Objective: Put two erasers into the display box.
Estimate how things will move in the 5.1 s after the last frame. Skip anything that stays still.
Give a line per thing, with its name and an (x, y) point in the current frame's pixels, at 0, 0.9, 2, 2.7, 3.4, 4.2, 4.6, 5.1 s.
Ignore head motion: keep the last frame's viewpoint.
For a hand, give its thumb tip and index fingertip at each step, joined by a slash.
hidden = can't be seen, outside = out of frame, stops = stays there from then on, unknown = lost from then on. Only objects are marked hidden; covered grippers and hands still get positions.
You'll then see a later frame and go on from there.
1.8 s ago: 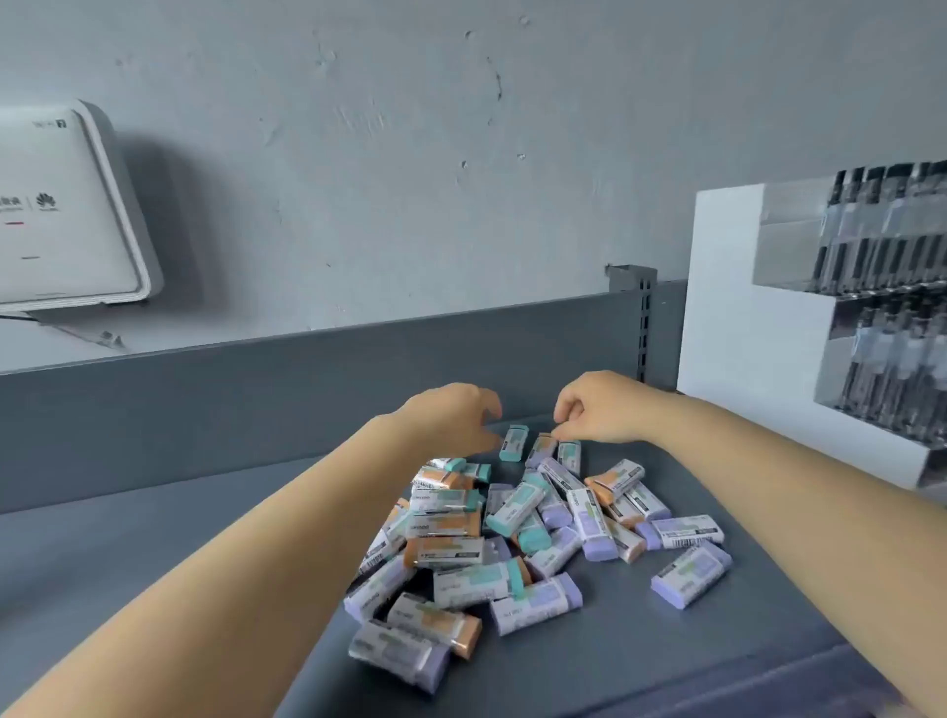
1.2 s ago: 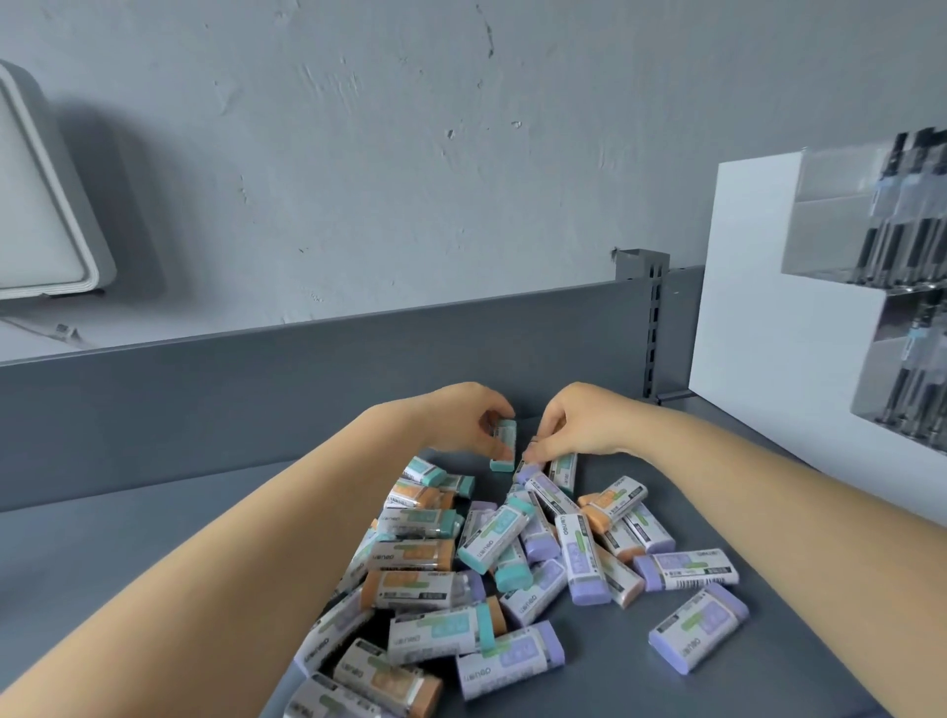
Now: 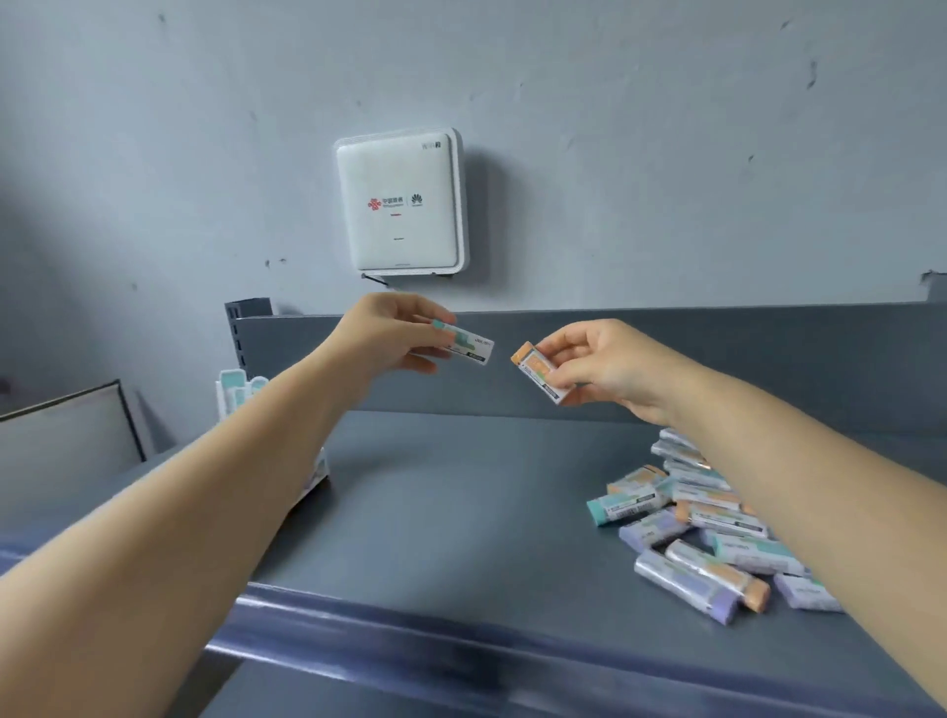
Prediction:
teal eraser in white sleeve: (465, 343) (240, 439) (253, 472) (253, 472) (253, 472) (253, 472) hidden hidden
orange eraser in white sleeve: (542, 372) (236, 425) (218, 487) (232, 489) stops
left hand: (448, 339)/(451, 327) (223, 440)/(214, 425) (220, 449)/(208, 458) (226, 449)/(212, 468) (216, 422)/(193, 442) (646, 547)/(647, 492) (868, 545)/(858, 508) outside/(924, 472)
right hand: (546, 383)/(532, 363) (250, 431)/(236, 419) (223, 486)/(214, 481) (222, 487)/(241, 471) (221, 467)/(244, 446) (697, 569)/(724, 558) outside outside

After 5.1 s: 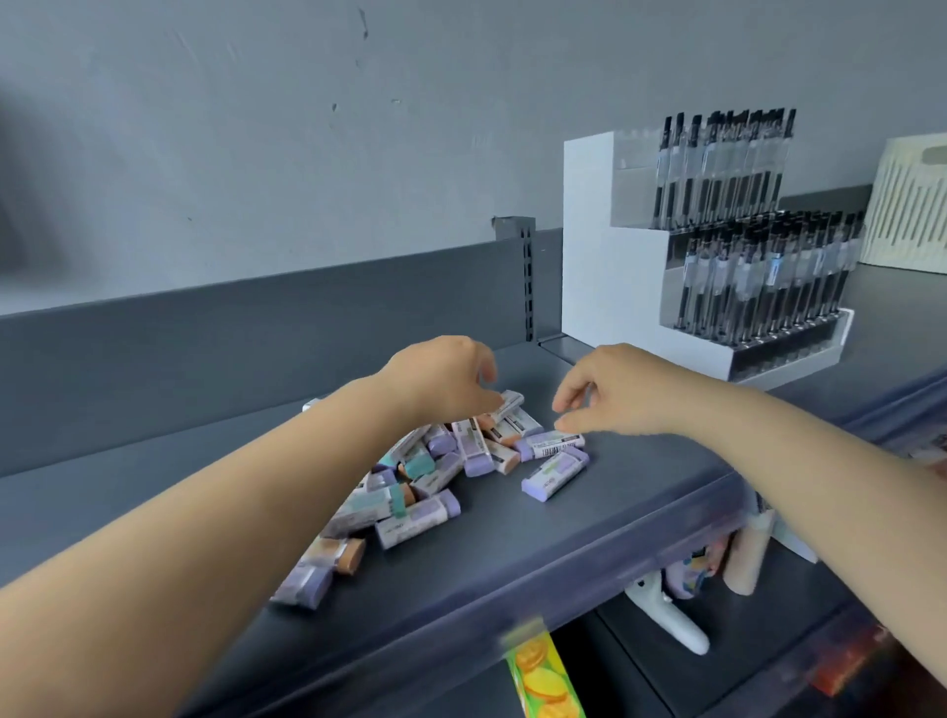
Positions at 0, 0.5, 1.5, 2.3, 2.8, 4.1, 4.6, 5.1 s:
orange eraser in white sleeve: (500, 409) (513, 406) outside hidden hidden outside outside outside
purple eraser in white sleeve: (550, 443) (557, 426) (69, 580) hidden outside outside stops
left hand: (502, 391)/(494, 378) (513, 407)/(504, 402) outside unknown
right hand: (552, 421)/(549, 414) (557, 429)/(564, 415) (95, 563)/(76, 573) unknown

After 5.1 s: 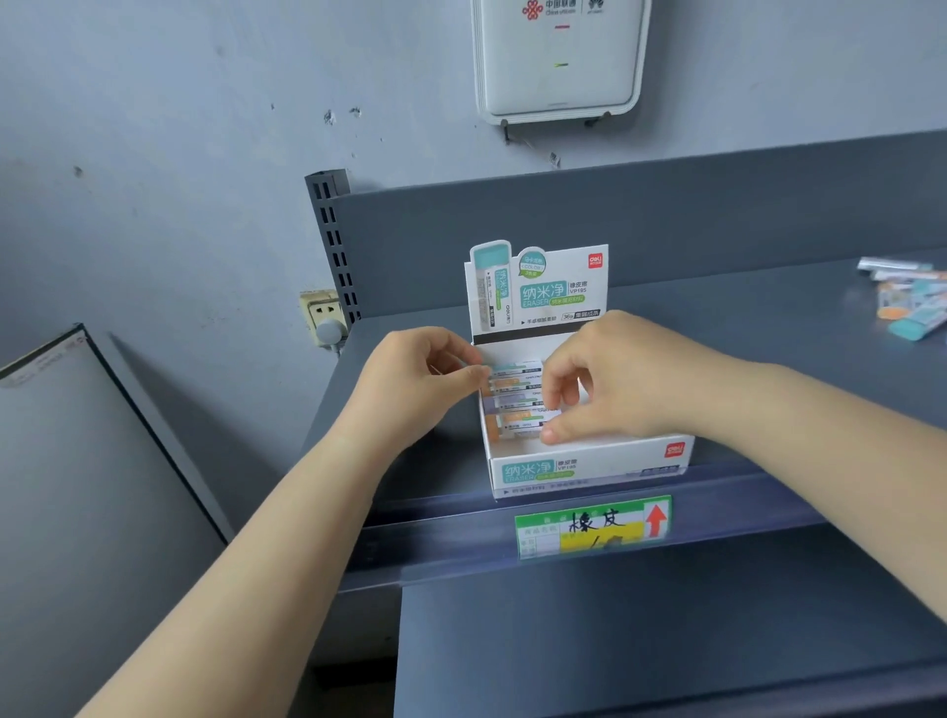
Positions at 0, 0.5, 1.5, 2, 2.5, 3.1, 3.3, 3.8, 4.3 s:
purple eraser in white sleeve: outside outside outside outside outside outside outside outside (683, 535)
purple eraser in white sleeve: outside outside outside outside outside outside outside outside (797, 371)
left hand: (487, 362)/(483, 367) (716, 305)/(695, 294) outside outside outside outside outside outside (697, 544)/(701, 509)
right hand: (528, 434)/(546, 412) (761, 307)/(743, 294) outside outside outside outside outside outside (774, 394)/(812, 364)

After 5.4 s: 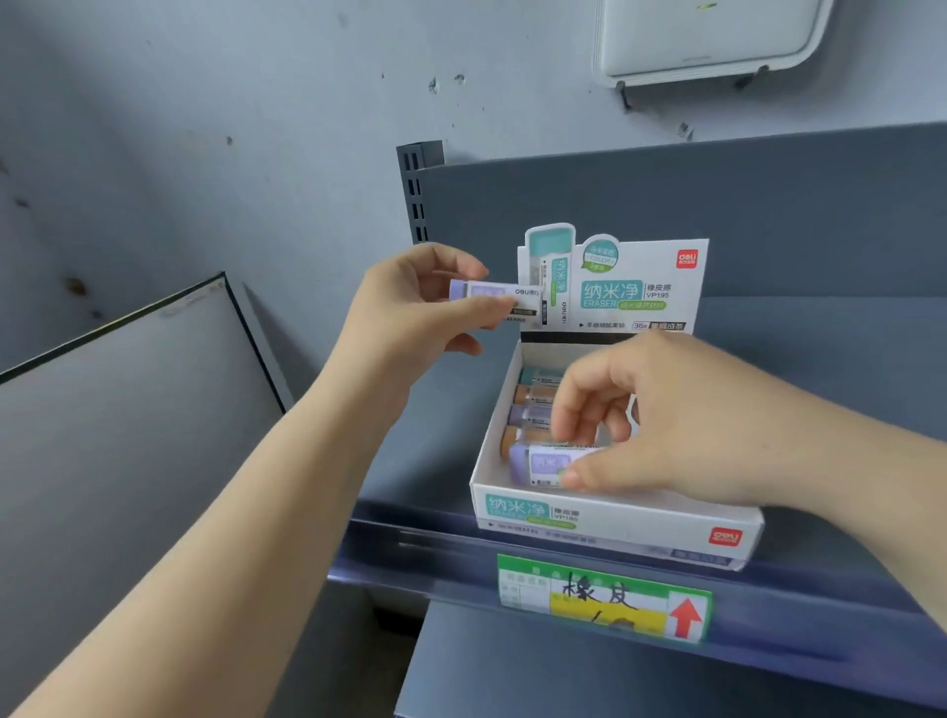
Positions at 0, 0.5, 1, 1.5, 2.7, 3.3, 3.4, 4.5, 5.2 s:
purple eraser in white sleeve: (493, 299) (526, 326) (531, 339) (608, 358) (642, 427) stops
left hand: (510, 304)/(488, 285) (545, 334)/(521, 321) (554, 348)/(529, 332) (563, 354)/(542, 352) (586, 314)/(572, 300) outside outside outside outside
right hand: (543, 482)/(554, 455) (519, 478)/(524, 457) (554, 416)/(582, 409) (609, 385)/(618, 366) (740, 314)/(743, 303) outside outside outside outside

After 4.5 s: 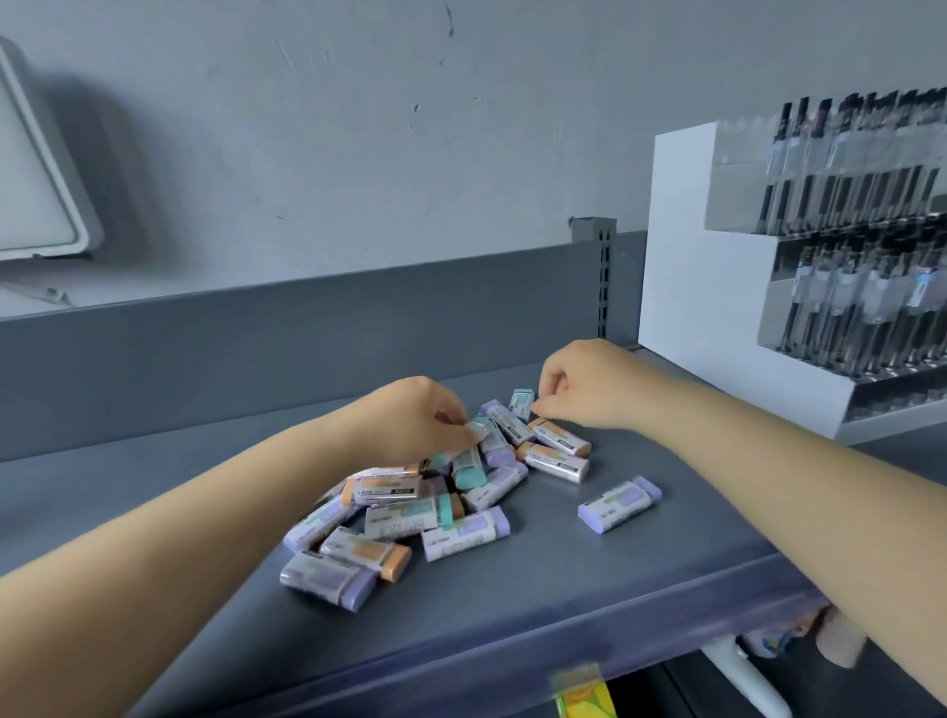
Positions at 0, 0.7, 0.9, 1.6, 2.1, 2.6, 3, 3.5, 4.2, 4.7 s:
teal eraser in white sleeve: (472, 432) (460, 392) (457, 379) (284, 446) outside hidden outside outside outside outside
teal eraser in white sleeve: (521, 403) (540, 400) (534, 375) (425, 399) outside outside outside outside outside outside
left hand: (481, 430)/(461, 442) (474, 388)/(461, 369) (472, 375)/(458, 357) (296, 448)/(263, 435) outside unknown
right hand: (538, 404)/(542, 408) (528, 405)/(546, 405) (518, 382)/(517, 376) (400, 407)/(382, 388) outside outside outside outside outside outside

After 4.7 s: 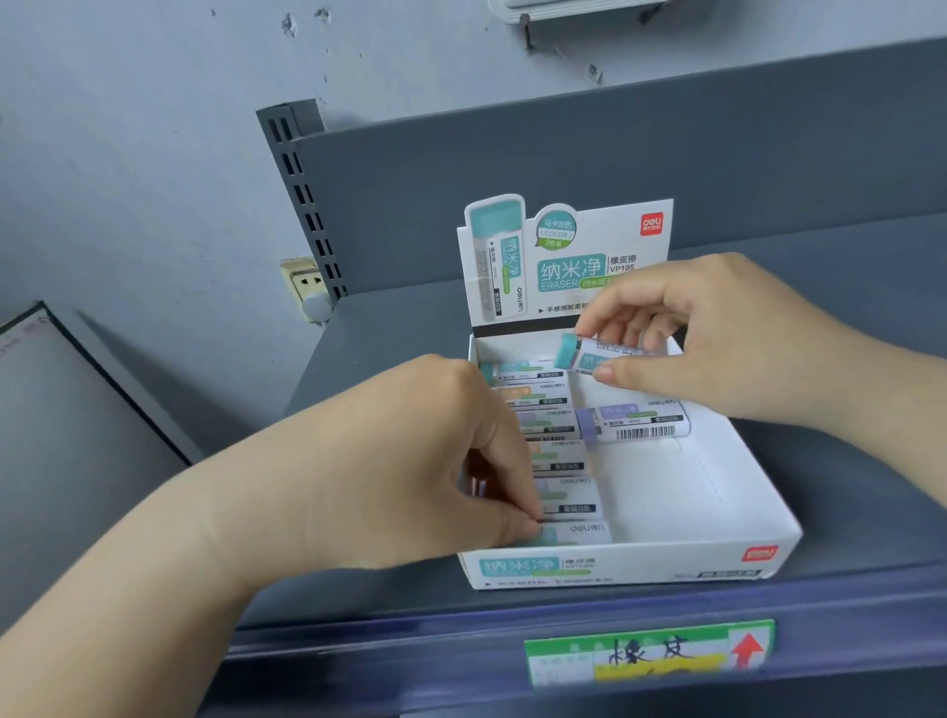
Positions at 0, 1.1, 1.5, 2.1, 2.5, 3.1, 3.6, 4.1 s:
left hand: (552, 530)/(570, 519) (533, 381)/(536, 379) (531, 358)/(533, 367) (873, 318)/(816, 258) outside outside outside outside
right hand: (586, 377)/(574, 349) (652, 344)/(638, 355) (615, 320)/(586, 333) (889, 302)/(867, 286) outside outside outside outside

